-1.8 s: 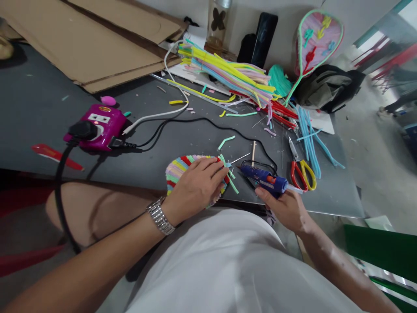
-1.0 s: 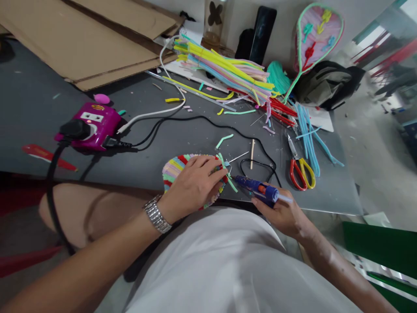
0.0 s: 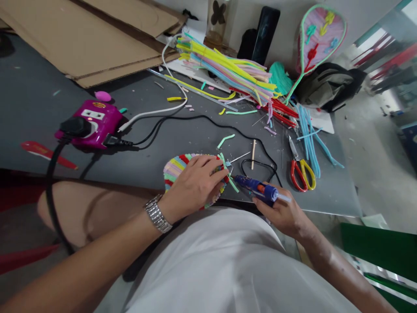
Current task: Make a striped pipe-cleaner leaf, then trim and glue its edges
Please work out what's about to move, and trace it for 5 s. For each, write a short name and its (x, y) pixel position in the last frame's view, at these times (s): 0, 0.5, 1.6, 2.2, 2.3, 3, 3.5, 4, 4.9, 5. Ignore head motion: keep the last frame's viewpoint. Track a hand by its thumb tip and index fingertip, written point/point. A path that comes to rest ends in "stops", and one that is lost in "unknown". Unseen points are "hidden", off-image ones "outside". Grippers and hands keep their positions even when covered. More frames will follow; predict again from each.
blue hot glue gun: (261, 190) (261, 189) (258, 185) (260, 187) (260, 188) (254, 165) (249, 163) stops
right hand: (256, 198)/(264, 204) (256, 198)/(264, 205) (257, 195)/(260, 200) (256, 198)/(259, 203) (256, 198)/(258, 202) (248, 174)/(251, 178) (244, 173)/(254, 180) (244, 172)/(254, 181) (245, 174)/(249, 181) (244, 174)/(250, 181)

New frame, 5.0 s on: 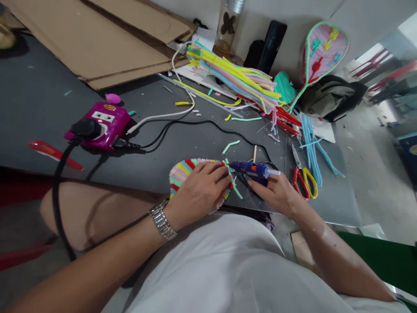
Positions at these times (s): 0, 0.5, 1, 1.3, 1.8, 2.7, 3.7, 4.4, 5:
blue hot glue gun: (254, 170) (255, 170) (255, 171) (252, 171) (251, 171) (253, 171) (330, 203) (326, 197) (326, 197)
thin wooden stick: (255, 155) (255, 155) (255, 155) (255, 155) (255, 155) (255, 155) (255, 155) (255, 155) (251, 138)
right hand: (249, 181)/(255, 189) (250, 180)/(257, 189) (250, 182)/(251, 186) (248, 181)/(253, 188) (247, 181)/(252, 188) (249, 182)/(254, 190) (342, 195)/(329, 198) (264, 160)/(264, 163) (247, 139)/(240, 141)

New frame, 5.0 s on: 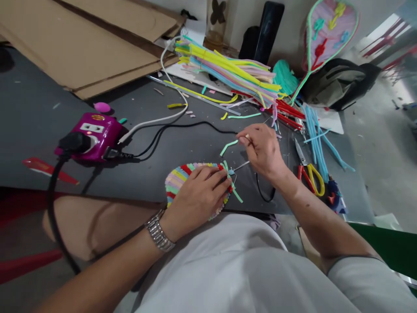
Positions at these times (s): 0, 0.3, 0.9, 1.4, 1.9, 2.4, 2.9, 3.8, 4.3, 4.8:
thin wooden stick: (248, 138) (226, 158) (229, 156) (228, 163) (227, 170) (231, 157) (228, 156) (230, 158) (231, 163) (235, 158)
right hand: (243, 140)/(237, 142) (223, 160)/(221, 164) (227, 163)/(226, 167) (229, 166)/(229, 171) (231, 170)/(227, 174) (232, 160)/(226, 164) (231, 161)/(225, 165) (231, 161)/(228, 167) (231, 166)/(232, 170) (232, 166)/(229, 167)

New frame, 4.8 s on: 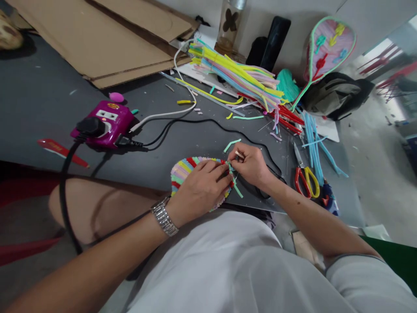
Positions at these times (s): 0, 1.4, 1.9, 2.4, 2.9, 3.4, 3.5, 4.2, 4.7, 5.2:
thin wooden stick: (238, 155) (245, 192) (243, 200) (240, 196) (242, 196) (235, 172) (236, 169) (251, 158) (240, 192) (249, 179)
right hand: (234, 162)/(232, 162) (245, 187)/(238, 189) (243, 195)/(241, 198) (246, 194)/(243, 200) (248, 197)/(235, 195) (237, 173)/(233, 181) (234, 171)/(233, 177) (244, 164)/(242, 172) (243, 188)/(234, 190) (248, 181)/(242, 188)

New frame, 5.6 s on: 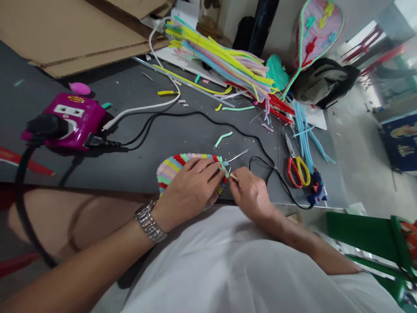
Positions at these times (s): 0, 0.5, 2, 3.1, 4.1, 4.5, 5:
thin wooden stick: (234, 177) (235, 172) (243, 157) (248, 187) (248, 169) (246, 175) (246, 172)
right hand: (233, 178)/(232, 185) (232, 175)/(237, 183) (230, 164)/(234, 170) (239, 185)/(234, 182) (238, 170)/(235, 177) (238, 175)/(234, 178) (236, 171)/(233, 177)

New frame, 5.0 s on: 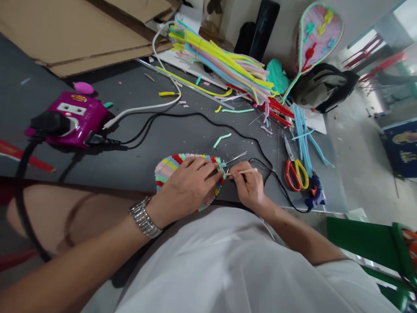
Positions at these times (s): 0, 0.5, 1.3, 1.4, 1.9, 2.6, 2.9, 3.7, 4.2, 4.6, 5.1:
striped pipe-cleaner leaf: (186, 177) (185, 175) (187, 177) (188, 176) (187, 176) (189, 176) (188, 176) (187, 177) (199, 183) (180, 187) (237, 114)
thin wooden stick: (243, 172) (240, 177) (242, 154) (236, 149) (232, 146) (233, 145) (222, 151) (217, 151) (243, 155) (278, 162) (265, 195)
left hand: (216, 183)/(222, 174) (217, 182)/(221, 173) (216, 181)/(222, 173) (216, 181)/(223, 173) (217, 182)/(223, 173) (216, 183)/(223, 175) (214, 184)/(221, 175) (214, 184)/(221, 175) (201, 162)/(207, 151) (143, 144)/(153, 129) (227, 141)/(223, 132)
right hand: (234, 171)/(231, 177) (231, 177)/(228, 181) (235, 153)/(231, 160) (230, 148)/(228, 157) (225, 146)/(224, 155) (226, 146)/(225, 154) (216, 153)/(218, 161) (210, 154)/(214, 162) (241, 156)/(234, 157) (267, 162)/(257, 163) (259, 198)/(248, 196)

